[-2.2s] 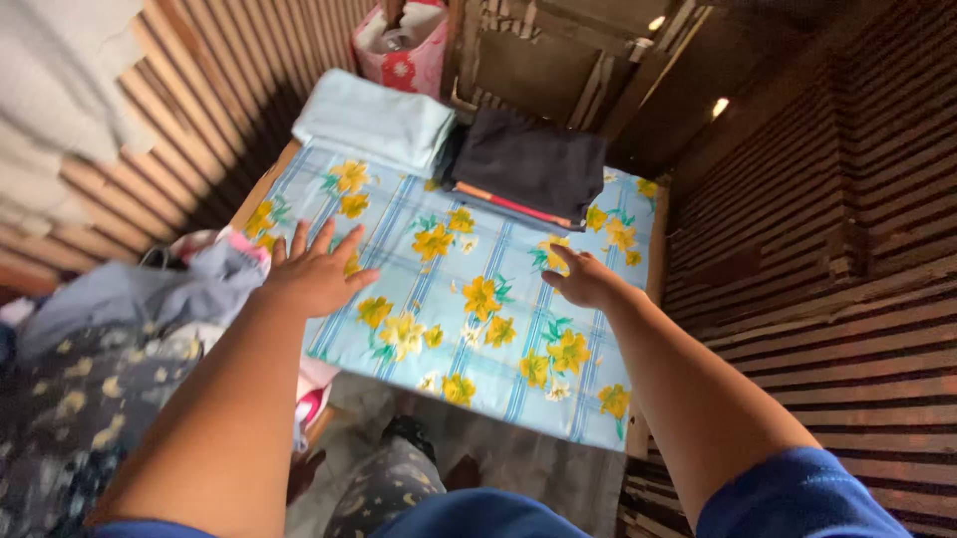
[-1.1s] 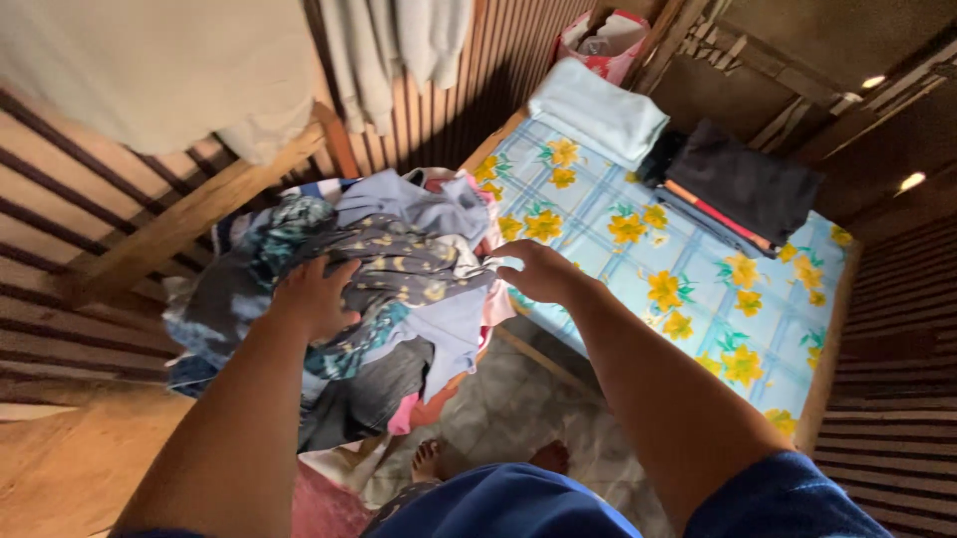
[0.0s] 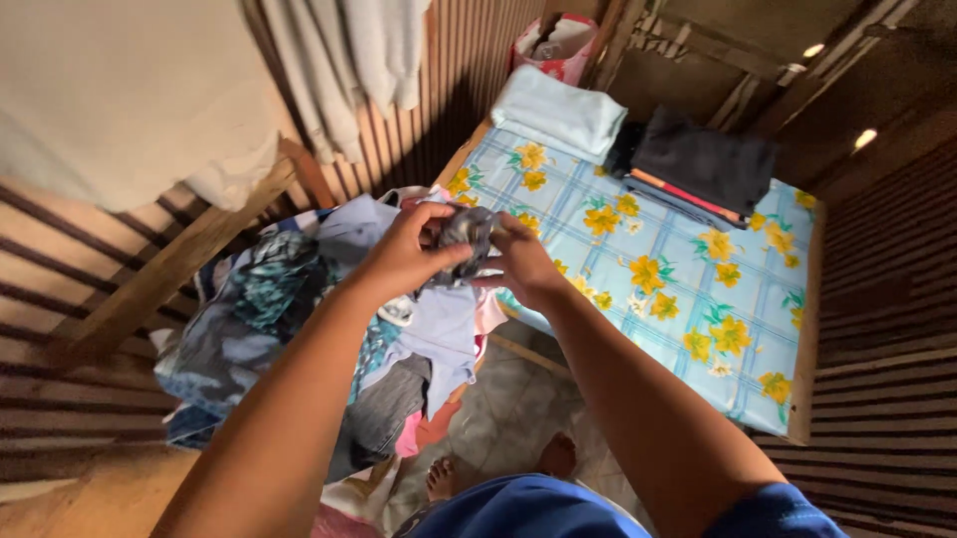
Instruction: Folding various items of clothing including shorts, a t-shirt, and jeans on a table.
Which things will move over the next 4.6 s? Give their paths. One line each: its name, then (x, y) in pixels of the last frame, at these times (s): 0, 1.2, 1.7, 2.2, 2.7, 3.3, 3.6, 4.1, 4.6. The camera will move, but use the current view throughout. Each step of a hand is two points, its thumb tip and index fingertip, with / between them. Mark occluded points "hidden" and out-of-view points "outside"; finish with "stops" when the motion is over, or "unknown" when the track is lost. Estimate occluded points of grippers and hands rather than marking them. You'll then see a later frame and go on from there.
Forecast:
dark gray moon-and-star print shorts: (464, 239) (695, 276) (689, 271) (673, 256) (695, 258) (694, 254) (683, 257) (681, 262) (688, 251)
left hand: (462, 248)/(452, 222) (689, 211)/(688, 195) (722, 205)/(757, 197) (722, 161)/(747, 157) (713, 163)/(721, 173) (645, 182)/(657, 192) (648, 178)/(653, 183) (666, 163)/(668, 175) (671, 175)/(658, 164)
right hand: (488, 230)/(475, 223) (823, 264)/(801, 265) (735, 294)/(735, 274) (740, 324)/(753, 311) (781, 310)/(769, 277) (841, 261)/(829, 256) (817, 275)/(801, 275) (789, 293)/(781, 298) (796, 275)/(794, 281)

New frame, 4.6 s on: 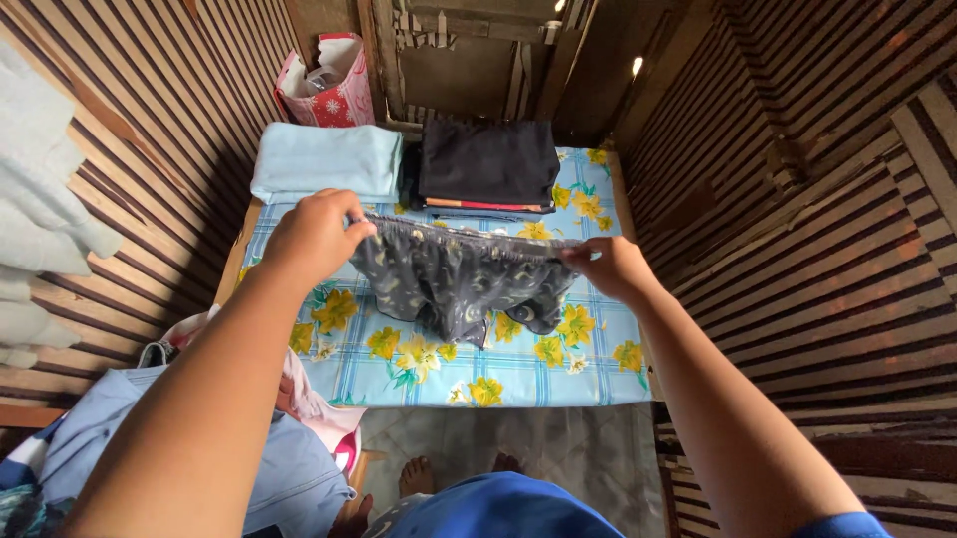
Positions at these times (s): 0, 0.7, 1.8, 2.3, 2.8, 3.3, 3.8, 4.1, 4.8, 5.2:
dark gray moon-and-star print shorts: (461, 278) (445, 278) (453, 309) (502, 307) (599, 254) (471, 283) (467, 280) (469, 284) (467, 288) (465, 295)
left hand: (374, 235)/(355, 227) (340, 219)/(336, 201) (393, 263)/(380, 249) (473, 247)/(475, 240) (537, 195)/(550, 187) (368, 289)/(368, 256) (395, 355)/(400, 326) (394, 369)/(384, 356) (378, 364)/(371, 364) (371, 368)/(364, 366)
right hand: (563, 257)/(570, 256) (559, 261)/(558, 253) (575, 272)/(568, 277) (616, 295)/(618, 305) (597, 284)/(604, 282) (460, 365)/(460, 335) (515, 376)/(517, 350) (528, 383)/(530, 357) (534, 356)/(542, 360) (543, 372)/(554, 372)

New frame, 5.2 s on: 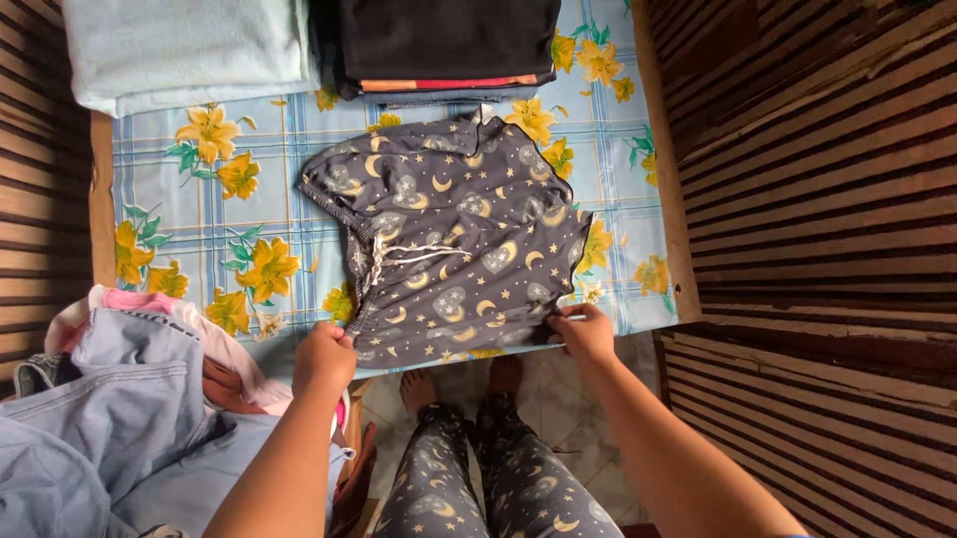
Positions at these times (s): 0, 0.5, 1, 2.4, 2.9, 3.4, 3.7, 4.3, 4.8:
dark gray moon-and-star print shorts: (449, 239) (452, 245) (454, 245) (459, 235) (461, 238) (459, 244) (457, 259) (442, 267) (439, 255)
left hand: (347, 337)/(338, 334) (378, 301)/(379, 288) (376, 302)/(365, 284) (381, 268)/(368, 265) (360, 268)/(346, 267) (380, 298)/(355, 293) (380, 314)/(351, 307) (333, 254)/(329, 222) (330, 220)/(327, 204)
right hand: (553, 314)/(566, 311) (562, 271)/(585, 259) (580, 285)/(575, 280) (577, 266)/(588, 246) (632, 244)/(639, 245) (555, 297)/(569, 298) (577, 305)/(597, 299) (491, 230)/(489, 199) (464, 171)/(468, 164)

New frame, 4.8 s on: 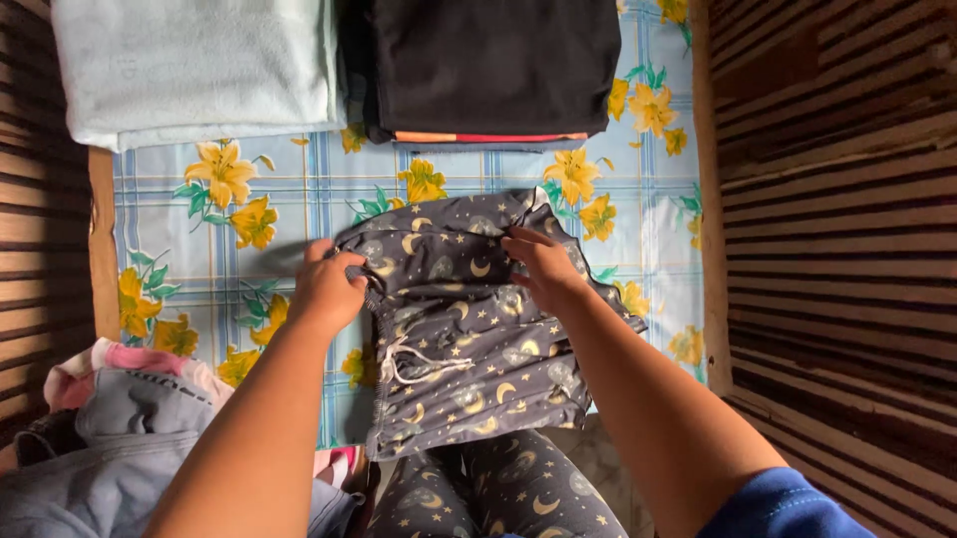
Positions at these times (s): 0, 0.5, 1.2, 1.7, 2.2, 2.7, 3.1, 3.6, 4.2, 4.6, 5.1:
dark gray moon-and-star print shorts: (471, 321) (469, 302) (447, 242) (463, 263) (462, 265) (463, 271) (468, 289) (465, 300) (461, 296) (455, 311) (447, 297)
left hand: (363, 280)/(360, 262) (353, 225)/(348, 216) (329, 220)/(321, 212) (361, 277)/(358, 259) (360, 332)/(347, 315) (332, 333)/(318, 314) (339, 357)/(334, 325) (366, 353)/(374, 336) (361, 351)/(376, 321) (347, 312)/(333, 283) (356, 324)/(364, 317)
right hand: (505, 241)/(508, 227) (525, 211)/(521, 217) (552, 148)/(556, 155) (561, 250)/(562, 249) (527, 324)/(532, 304) (541, 337)/(543, 338) (520, 392)/(520, 385) (535, 315)/(529, 312) (504, 267)/(494, 236) (474, 250)/(500, 203) (454, 218)/(452, 230)

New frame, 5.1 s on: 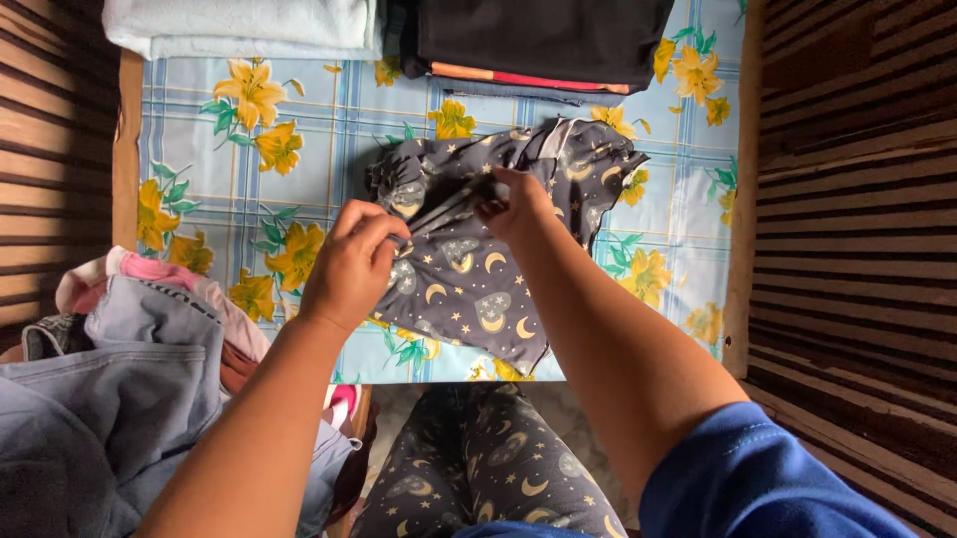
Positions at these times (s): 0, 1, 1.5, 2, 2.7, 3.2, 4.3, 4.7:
dark gray moon-and-star print shorts: (481, 239) (497, 264) (490, 290) (490, 299) (486, 310) (483, 289) stops
left hand: (394, 245)/(403, 236) (390, 296)/(392, 278) (370, 334)/(374, 327) (374, 382)/(379, 373) (382, 351)/(383, 333) (444, 316)/(430, 258) (406, 270)/(384, 227) (391, 260)/(369, 238)
right hand: (493, 164)/(489, 179) (593, 318)/(595, 321) (568, 369)/(578, 369) (563, 400)/(596, 349) (572, 381)/(614, 334) (522, 302)/(562, 257) (601, 202)/(625, 187) (595, 195)/(604, 195)

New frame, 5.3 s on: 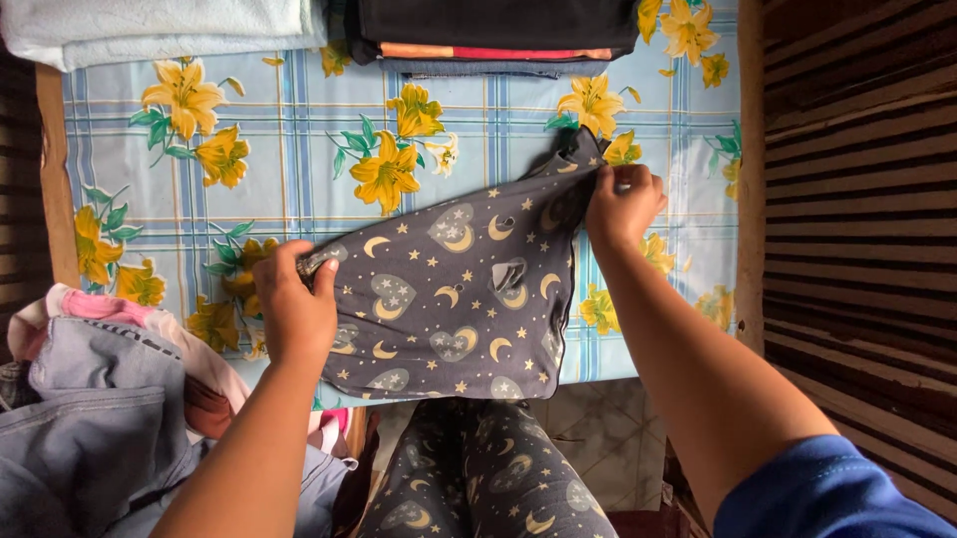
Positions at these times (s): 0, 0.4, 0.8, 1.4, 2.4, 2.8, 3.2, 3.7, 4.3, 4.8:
dark gray moon-and-star print shorts: (456, 291) (447, 297) (446, 299) (491, 310) (519, 284) (518, 258) (496, 274) (489, 285) (492, 280) (493, 265)
left hand: (337, 264)/(315, 249) (363, 297)/(308, 304) (365, 310)/(324, 310) (456, 373)/(396, 297) (503, 358)/(492, 328) (506, 355)/(542, 328) (445, 367)/(452, 346) (379, 310)/(366, 309) (414, 250)/(403, 232) (374, 223)/(364, 225)
right hand: (606, 170)/(612, 177) (540, 231)/(570, 199) (477, 308)/(492, 252) (439, 319)/(456, 292) (514, 337)/(540, 303) (558, 283)/(528, 281) (581, 319)/(571, 321) (579, 315)/(582, 329) (587, 237)/(595, 247) (625, 225)/(629, 239)

